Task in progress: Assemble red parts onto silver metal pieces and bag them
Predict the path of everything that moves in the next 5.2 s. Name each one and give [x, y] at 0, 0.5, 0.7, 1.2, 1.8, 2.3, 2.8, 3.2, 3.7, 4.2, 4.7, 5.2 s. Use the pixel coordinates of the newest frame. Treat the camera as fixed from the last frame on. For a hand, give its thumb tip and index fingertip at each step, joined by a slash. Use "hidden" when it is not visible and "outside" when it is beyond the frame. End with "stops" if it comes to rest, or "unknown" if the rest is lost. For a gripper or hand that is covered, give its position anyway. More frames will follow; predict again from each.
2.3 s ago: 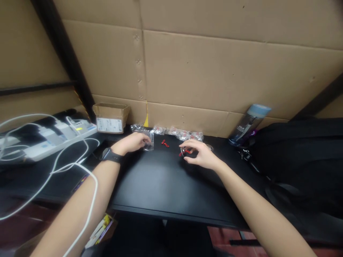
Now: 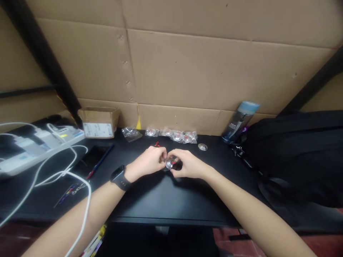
small clear plastic bag: [167, 163] [161, 164] [161, 164] [163, 165] [163, 166] [163, 166] [163, 165] [162, 164] [155, 172] [154, 171] [166, 151] [170, 153]
assembled silver and red pieces: [170, 163] [173, 165] [172, 165] [169, 165] [166, 167] [165, 166] [163, 165] [161, 164] [156, 170] [156, 169] [166, 148] [171, 155]
left hand: [163, 161]/[165, 161] [153, 168]/[170, 156] [154, 169]/[169, 157] [158, 174]/[170, 158] [160, 177]/[169, 157] [158, 179]/[172, 155] [160, 177]/[173, 153] [161, 173]/[174, 151] [163, 167]/[170, 150] [160, 160]/[166, 149] [163, 141]/[162, 135] [166, 144]/[165, 137]
right hand: [174, 171]/[167, 161] [173, 172]/[169, 167] [173, 172]/[169, 165] [170, 171]/[167, 165] [166, 173]/[168, 167] [169, 172]/[173, 170] [174, 166]/[167, 168] [179, 160]/[169, 162] [185, 153]/[180, 153] [180, 161]/[176, 160] [176, 153]/[175, 149] [175, 149]/[176, 149]

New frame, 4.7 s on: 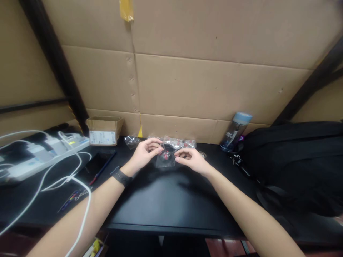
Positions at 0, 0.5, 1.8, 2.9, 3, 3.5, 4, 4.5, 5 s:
small clear plastic bag: [166, 158] [170, 161] [177, 162] [177, 172] [177, 173] [177, 174] [176, 174] [176, 175] [178, 172]
assembled silver and red pieces: [166, 156] [171, 162] [178, 164] [177, 174] stops
left hand: [163, 149]/[162, 144] [166, 152]/[165, 146] [166, 160]/[169, 154] [172, 182]/[179, 171] [171, 180]/[180, 173] [170, 179]/[179, 179] [174, 179]/[177, 173] [172, 179]/[173, 180] [172, 179]/[173, 178]
right hand: [176, 160]/[175, 157] [175, 156]/[176, 157] [181, 160]/[179, 156] [182, 167]/[180, 168] [183, 168]/[180, 169] [186, 177]/[180, 175] [183, 176]/[182, 177] [181, 180]/[182, 182] [183, 178]/[184, 176]

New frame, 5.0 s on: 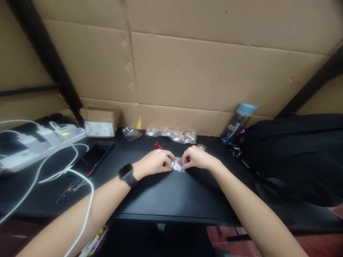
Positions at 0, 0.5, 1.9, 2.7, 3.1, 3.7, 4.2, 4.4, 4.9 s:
small clear plastic bag: [177, 164] [175, 166] [175, 156] [173, 154] [173, 152] [173, 152] [173, 151] [172, 151] [153, 131]
assembled silver and red pieces: [177, 165] [176, 166] [175, 156] [174, 154] [174, 151] [175, 152] [175, 151] [174, 150] [153, 131]
left hand: [172, 170]/[173, 170] [169, 169]/[176, 166] [173, 152]/[175, 152] [173, 153]/[172, 151] [172, 149]/[171, 146] [172, 149]/[172, 147] [172, 149]/[171, 147] [172, 148]/[172, 146] [148, 128]/[149, 126]
right hand: [182, 170]/[183, 168] [182, 169]/[181, 166] [179, 156]/[181, 157] [177, 153]/[178, 152] [175, 161]/[174, 145] [175, 158]/[175, 145] [180, 146]/[181, 139] [180, 145]/[182, 140] [185, 142]/[186, 136]

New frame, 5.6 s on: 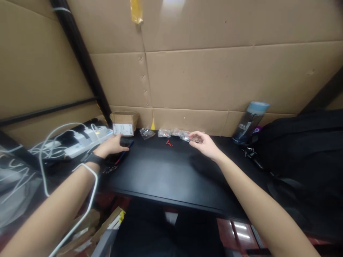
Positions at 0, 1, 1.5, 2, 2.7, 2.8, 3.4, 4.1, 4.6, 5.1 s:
silver metal disc: hidden [203, 138] [211, 145] [210, 145] [181, 154] [181, 153] [183, 144] [180, 143] stops
small red part: [170, 144] [170, 144] [170, 144] [170, 144] [170, 146] [170, 145] [180, 146] [180, 146] [179, 147] [177, 145]
left hand: [128, 147]/[123, 136] [151, 141]/[150, 131] [167, 144]/[171, 140] [167, 144]/[170, 139] [170, 144]/[170, 146] [170, 144]/[170, 146] [179, 145]/[181, 145] [180, 147]/[180, 148] stops
right hand: [189, 143]/[189, 138] [199, 140]/[196, 137] [211, 150]/[206, 143] [209, 148]/[208, 142] [186, 158]/[181, 153] [185, 158]/[180, 152] [185, 146]/[185, 137] [182, 149]/[183, 139] [181, 150]/[183, 140] [179, 151]/[182, 140]

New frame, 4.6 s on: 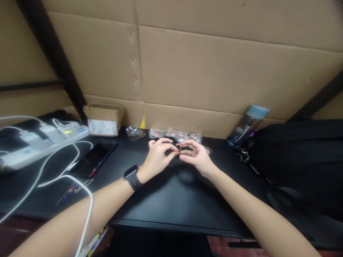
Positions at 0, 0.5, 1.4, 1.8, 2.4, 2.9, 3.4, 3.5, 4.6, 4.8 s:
silver metal disc: [178, 150] [178, 151] [177, 151] [179, 149] [179, 147] [181, 154] [182, 155] [182, 154] [183, 156] [183, 157]
left hand: [177, 151]/[178, 153] [175, 153]/[176, 154] [177, 153]/[174, 145] [176, 147]/[178, 145] [179, 156]/[178, 141] [179, 160]/[185, 151] [178, 160]/[186, 153] [178, 160]/[186, 153] [178, 168]/[187, 158] [179, 168]/[186, 158]
right hand: [181, 158]/[182, 144] [178, 159]/[181, 145] [177, 162]/[180, 145] [181, 159]/[181, 143] [186, 152]/[184, 146] [181, 151]/[180, 152] [180, 154]/[180, 155] [181, 153]/[181, 155] [184, 153]/[184, 154] [185, 151]/[185, 152]

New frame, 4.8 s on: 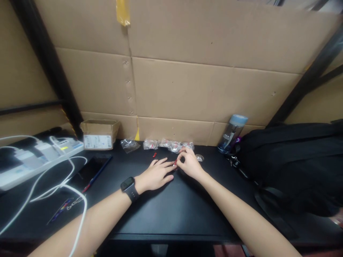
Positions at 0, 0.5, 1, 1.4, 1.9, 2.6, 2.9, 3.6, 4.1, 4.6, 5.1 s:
silver metal disc: [199, 158] [199, 156] [200, 156] [199, 155] [174, 156] [172, 156] [171, 157] [169, 156] [169, 158] stops
small red part: [154, 155] [155, 154] [156, 155] [164, 156] [171, 159] stops
left hand: [173, 177]/[179, 167] [157, 158]/[157, 154] [155, 155]/[154, 157] [162, 155]/[164, 156] [171, 160]/[171, 161] [170, 161]/[173, 159] [170, 159]/[171, 160] [169, 159]/[169, 159] [171, 160]/[172, 161] [171, 161]/[171, 162] [169, 156]/[171, 155]
right hand: [178, 159]/[178, 161] [200, 161]/[196, 152] [200, 162]/[197, 157] [200, 162]/[195, 155] [177, 159]/[175, 151] [177, 159]/[177, 151] [175, 161]/[176, 153] [171, 166]/[175, 158] [171, 168]/[172, 159] [172, 169]/[172, 158] [173, 166]/[172, 157]

